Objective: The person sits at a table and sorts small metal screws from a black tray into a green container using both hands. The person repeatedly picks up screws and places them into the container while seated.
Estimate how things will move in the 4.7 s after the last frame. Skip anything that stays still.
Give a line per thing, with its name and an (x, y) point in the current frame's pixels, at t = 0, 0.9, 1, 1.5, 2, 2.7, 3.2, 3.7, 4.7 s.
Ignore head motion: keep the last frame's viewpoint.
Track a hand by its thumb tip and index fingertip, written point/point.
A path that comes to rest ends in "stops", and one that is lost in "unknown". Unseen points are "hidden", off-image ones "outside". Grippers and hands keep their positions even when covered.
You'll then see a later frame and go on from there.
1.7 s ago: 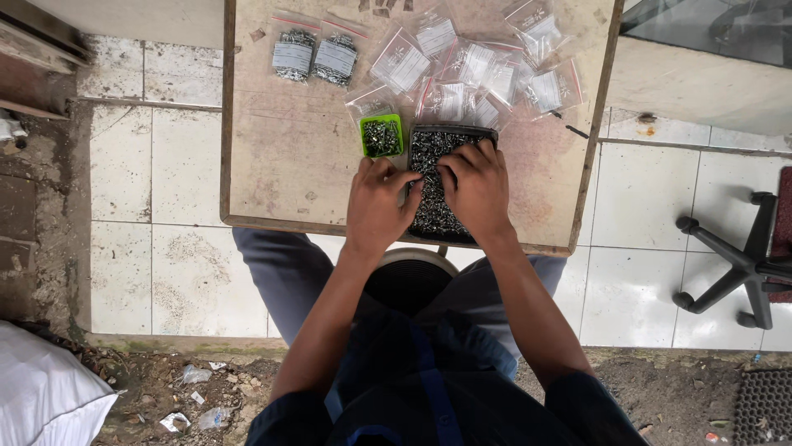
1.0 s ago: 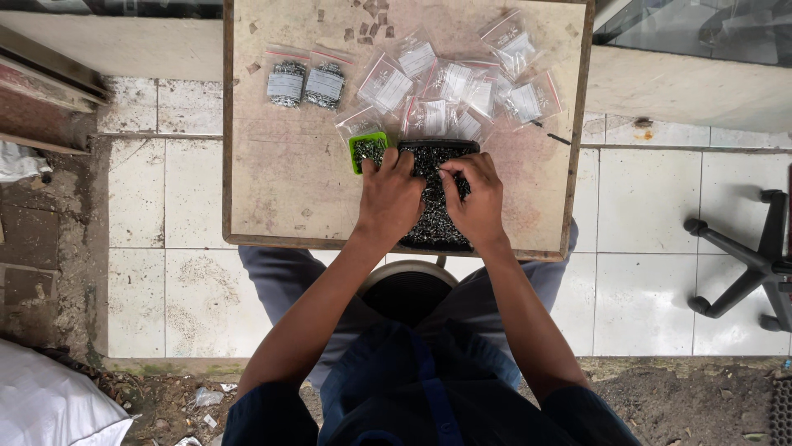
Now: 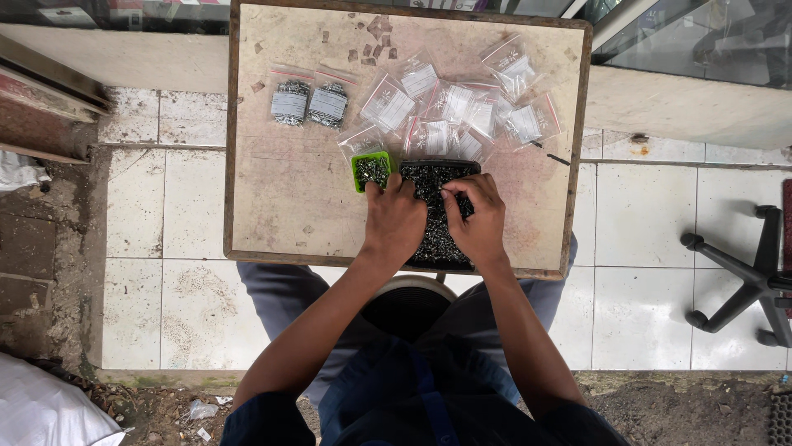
small metal screw: hidden hidden (426, 219) (356, 180) hidden hidden hidden hidden hidden
left hand: (413, 214)/(413, 216) (430, 226)/(414, 223) (429, 223)/(414, 218) (355, 188)/(352, 182) (396, 232)/(395, 228) (420, 202)/(422, 204) (424, 203)/(423, 201) (407, 224)/(406, 220) (420, 220)/(420, 223)
right hand: (445, 187)/(444, 187) (445, 197)/(442, 196) (444, 196)/(442, 195) (456, 193)/(455, 191) (456, 206)/(452, 194) (515, 203)/(513, 193) (456, 195)/(445, 192) (437, 195)/(437, 196) (472, 189)/(468, 189)

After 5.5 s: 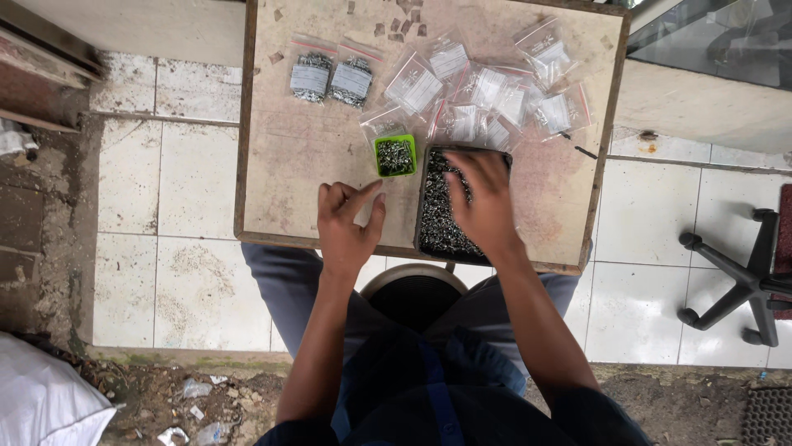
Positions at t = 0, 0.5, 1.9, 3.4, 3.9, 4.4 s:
left hand: (378, 193)/(383, 184) (465, 202)/(465, 198) (416, 176)/(417, 174) (416, 214)/(423, 202) (409, 211)/(418, 202) (406, 212)/(416, 205)
right hand: (450, 172)/(445, 154) (500, 196)/(499, 183) (496, 195)/(497, 192) (437, 183)/(436, 183) (437, 183)/(433, 185) (431, 171)/(430, 166)

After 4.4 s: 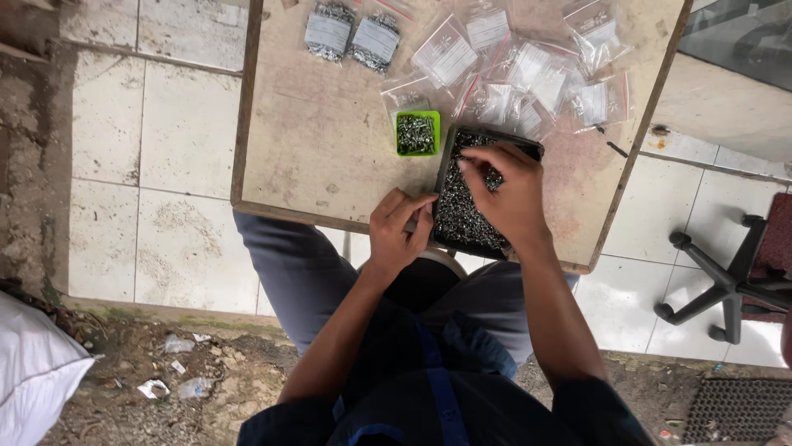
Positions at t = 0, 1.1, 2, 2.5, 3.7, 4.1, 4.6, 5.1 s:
left hand: (426, 201)/(438, 195) (463, 210)/(465, 204) (454, 210)/(451, 216) (473, 212)/(467, 210) (467, 208)/(471, 211) (480, 211)/(474, 214) (481, 209)/(477, 214) (478, 203)/(474, 209)
right hand: (461, 160)/(462, 154) (529, 184)/(533, 169) (482, 214)/(487, 213) (486, 209)/(488, 204) (495, 226)/(493, 222) (505, 219)/(506, 216) (505, 212)/(503, 208) (501, 209)/(499, 209)

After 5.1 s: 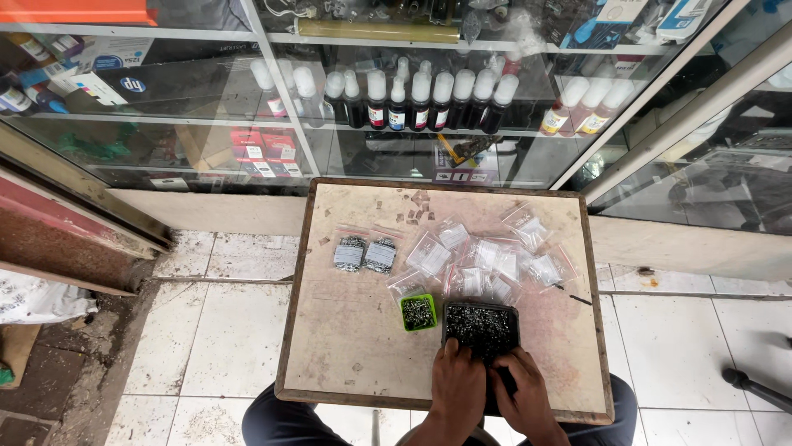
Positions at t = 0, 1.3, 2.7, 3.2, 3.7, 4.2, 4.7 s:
left hand: (478, 368)/(477, 374) (457, 382)/(464, 387) (463, 379)/(462, 377) (477, 389)/(472, 378) (422, 333)/(420, 331) (456, 370)/(458, 358) (476, 386)/(473, 388)
right hand: (495, 370)/(493, 370) (485, 386)/(478, 381) (486, 388)/(481, 381) (490, 387)/(483, 382) (481, 376)/(481, 372) (475, 364)/(467, 347) (498, 386)/(494, 389)

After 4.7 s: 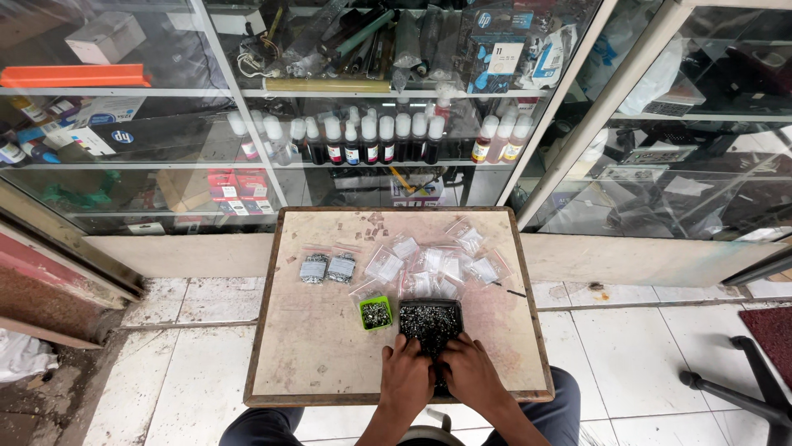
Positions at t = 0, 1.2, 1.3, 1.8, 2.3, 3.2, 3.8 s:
small metal screw: hidden (440, 357) (441, 356) (424, 343) (377, 313) hidden hidden
left hand: (428, 369)/(425, 371) (442, 364)/(441, 360) (444, 362)/(442, 358) (428, 350)/(423, 341) (378, 317)/(375, 310) (425, 364)/(420, 366) (383, 324)/(384, 320)
right hand: (447, 367)/(444, 370) (442, 358)/(444, 356) (442, 357)/(444, 356) (445, 350)/(444, 345) (405, 315)/(405, 312) (442, 366)/(435, 365) (431, 367)/(432, 368)

